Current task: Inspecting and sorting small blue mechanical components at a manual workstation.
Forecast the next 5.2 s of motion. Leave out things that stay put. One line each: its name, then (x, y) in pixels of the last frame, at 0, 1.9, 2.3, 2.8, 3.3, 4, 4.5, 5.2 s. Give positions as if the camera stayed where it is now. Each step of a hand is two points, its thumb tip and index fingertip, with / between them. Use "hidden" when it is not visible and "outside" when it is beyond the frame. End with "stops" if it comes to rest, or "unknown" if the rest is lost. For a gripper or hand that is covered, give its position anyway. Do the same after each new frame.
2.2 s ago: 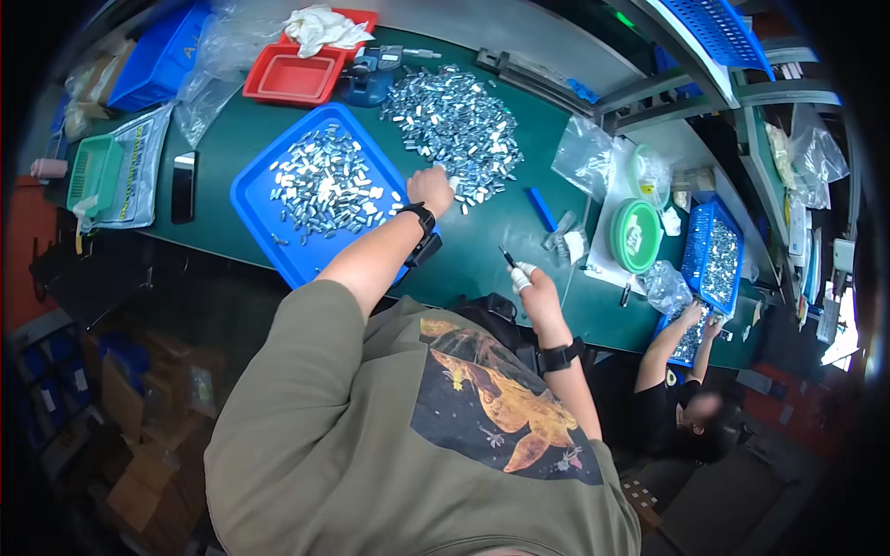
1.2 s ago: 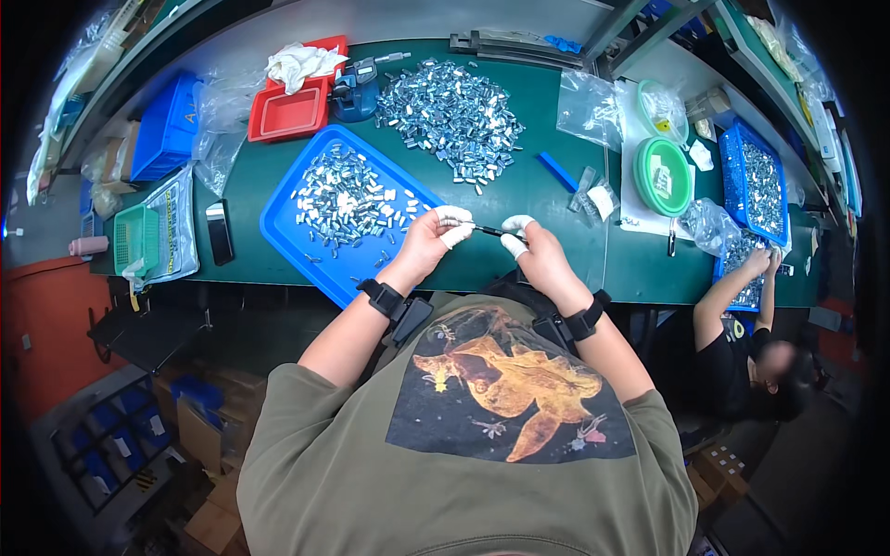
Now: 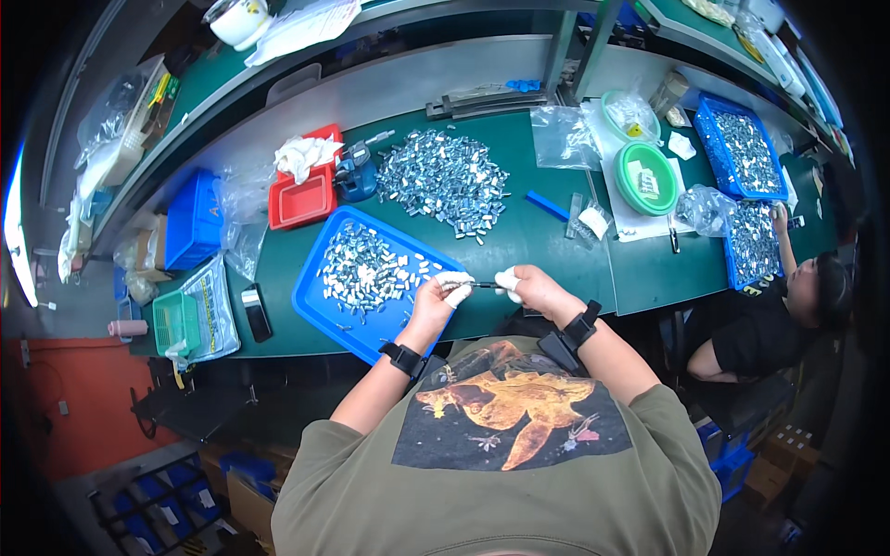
black pen-shaped gauge tool: (487, 285) (490, 286) (495, 288) (495, 286) (484, 283) (467, 285) (445, 275) (445, 275)
small blue metal component: (464, 284) hidden (473, 283) (471, 282) (469, 282) (453, 285) (436, 278) (435, 277)
right hand: (498, 280)/(500, 289) (502, 284)/(503, 292) (500, 283)/(503, 295) (500, 280)/(503, 294) (492, 279)/(495, 290) (476, 286)/(480, 289) (457, 276)/(468, 276) (451, 280)/(459, 273)

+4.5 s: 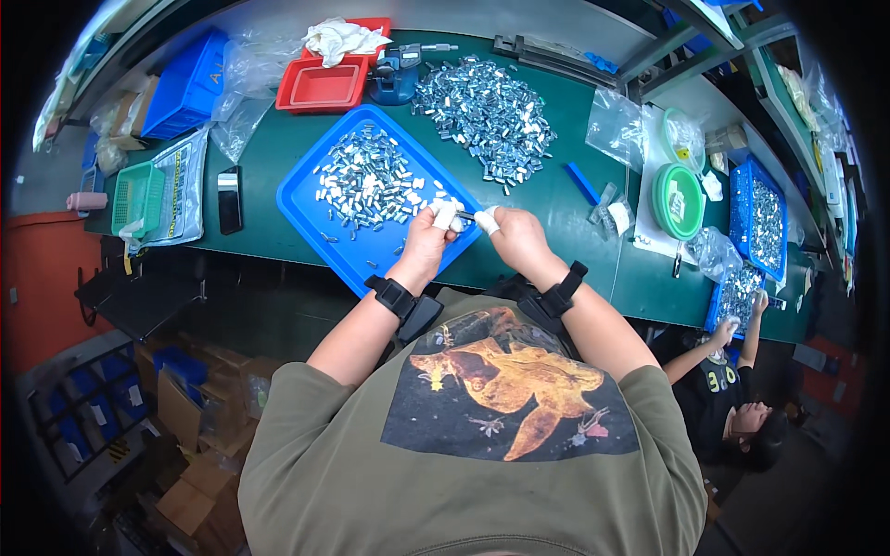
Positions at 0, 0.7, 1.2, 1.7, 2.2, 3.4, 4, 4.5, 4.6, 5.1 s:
black pen-shaped gauge tool: (469, 215) (470, 215) (483, 214) hidden hidden (453, 214) (447, 223) (445, 216) (451, 214) (459, 218)
small blue metal component: (458, 215) (458, 214) (470, 209) (489, 219) (485, 213) (438, 209) (431, 221) hidden hidden hidden
left hand: (453, 208)/(459, 209) (454, 205)/(461, 208) (469, 208)/(475, 201) (492, 228)/(496, 212) (488, 221)/(493, 207) (440, 201)/(446, 199) (411, 213)/(427, 211) (406, 214)/(421, 210) (407, 215)/(422, 212) (406, 217)/(415, 216)
right hand: (483, 221)/(493, 224) (477, 223)/(484, 218) (490, 217)/(486, 225) (491, 227)/(479, 225) (492, 226)/(480, 228) (467, 218)/(465, 224) (459, 222)/(462, 219) (460, 221)/(462, 217) (457, 222)/(459, 218) (468, 224)/(472, 221)

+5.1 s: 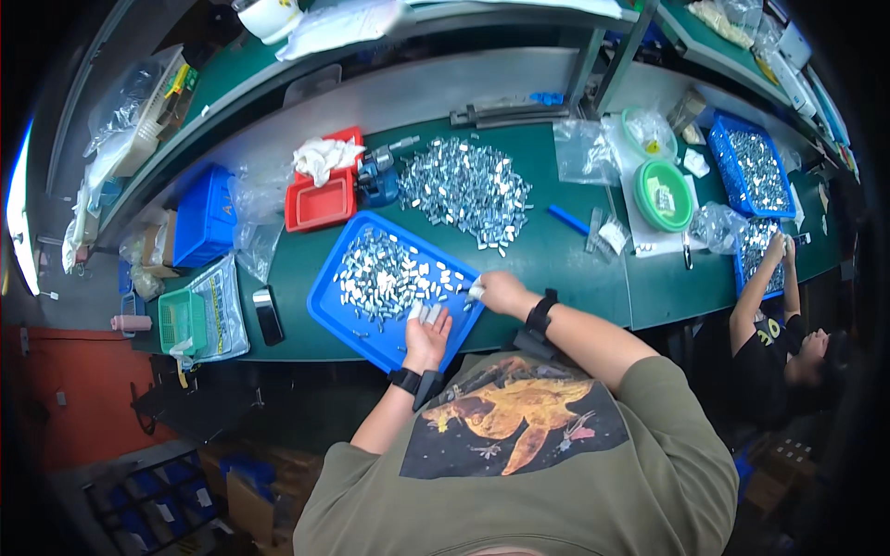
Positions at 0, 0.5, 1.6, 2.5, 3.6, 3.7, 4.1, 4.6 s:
black pen-shaped gauge tool: (466, 291) (538, 270) (517, 268) (515, 280) stops
small blue metal component: hidden hidden (496, 262) (491, 274) (494, 284) stops
left hand: (419, 303)/(428, 299) (478, 245)/(471, 238) (488, 265)/(491, 253) (495, 284)/(493, 269) (494, 288)/(493, 277) stops
right hand: (475, 294)/(479, 290) (545, 278)/(547, 279) (527, 277)/(531, 272) (529, 282)/(529, 288) stops

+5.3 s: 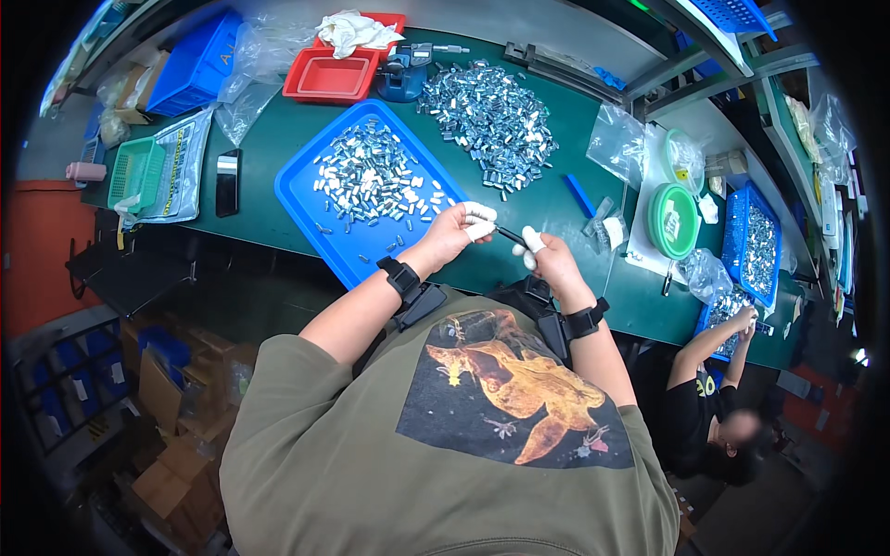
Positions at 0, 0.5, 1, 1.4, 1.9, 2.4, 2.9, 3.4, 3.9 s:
black pen-shaped gauge tool: (512, 236) (512, 237) (509, 228) (504, 226) (503, 228) (509, 236) (508, 236) (507, 235) (489, 223)
small blue metal component: (489, 222) (492, 224) (490, 220) (485, 220) (487, 222) (500, 221) (509, 230) (501, 221) (477, 215)
left hand: (490, 226)/(492, 218) (490, 227)/(493, 217) (485, 217)/(490, 216) (485, 209)/(488, 228) (487, 214)/(490, 223) (499, 224)/(508, 214) (513, 239)/(519, 227) (505, 224)/(511, 221) (477, 201)/(479, 226)
right hand: (521, 236)/(519, 244) (520, 233)/(518, 241) (520, 234)/(518, 232) (514, 234)/(516, 230) (515, 230)/(511, 244) (513, 235)/(504, 237) (511, 241)/(499, 238) (513, 238)/(503, 239) (499, 232)/(504, 228)

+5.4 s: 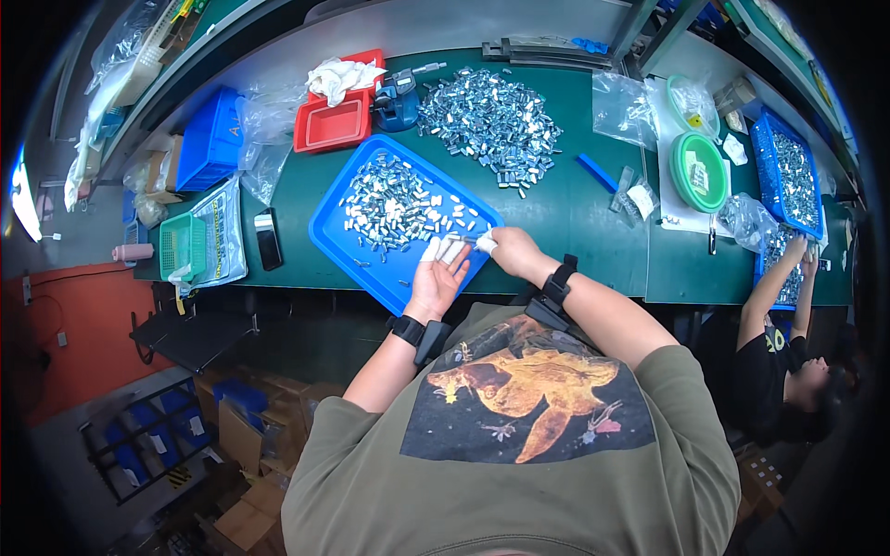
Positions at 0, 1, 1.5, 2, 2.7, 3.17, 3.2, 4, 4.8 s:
black pen-shaped gauge tool: (471, 240) (483, 234) (511, 218) (556, 229) (514, 221) (507, 235) stops
small blue metal component: hidden hidden hidden hidden (494, 214) (484, 233) stops
left hand: (433, 239)/(453, 237) (423, 234)/(455, 233) (453, 225)/(453, 226) (495, 184)/(488, 182) (487, 212)/(492, 206) (476, 231)/(483, 230) stops
right hand: (482, 248)/(485, 245) (487, 240)/(493, 238) (514, 226)/(518, 229) (561, 238)/(561, 241) (526, 230)/(529, 222) (519, 239)/(520, 231) (520, 241)/(521, 233) (520, 241)/(524, 239) (514, 246)/(518, 250)

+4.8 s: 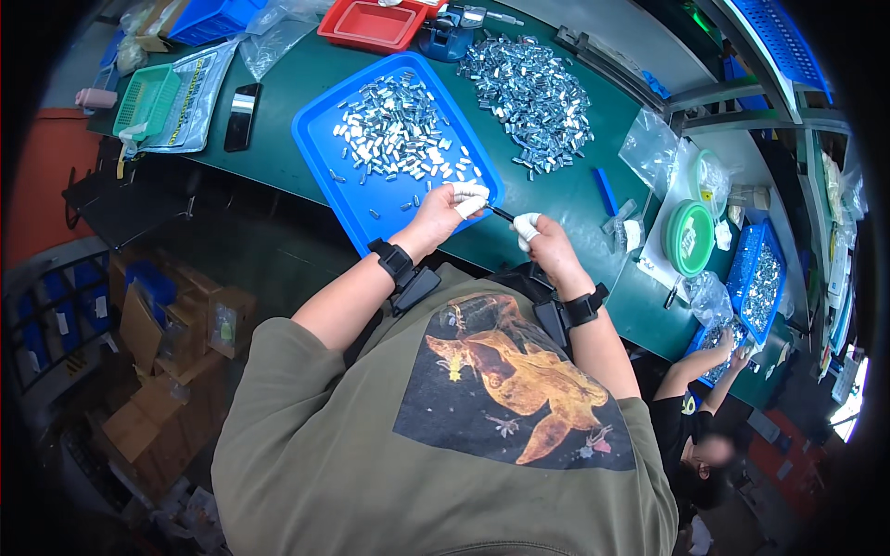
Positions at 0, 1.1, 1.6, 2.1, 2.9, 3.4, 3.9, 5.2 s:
small blue metal component: (484, 203) (486, 200) (485, 201) (485, 197) (484, 199) (486, 200) (487, 201) (501, 184)
left hand: (482, 200)/(487, 197) (484, 203)/(487, 192) (484, 201)/(486, 191) (483, 200)/(487, 187) (484, 201)/(487, 187) (484, 201)/(488, 190) (484, 200)/(488, 191) (502, 190)/(506, 190)
right hand: (514, 224)/(513, 229) (520, 217)/(517, 228) (518, 213)/(515, 226) (516, 216)/(514, 220) (515, 220)/(514, 227) (514, 219)/(512, 223) (518, 217)/(512, 227) (524, 209)/(514, 219)

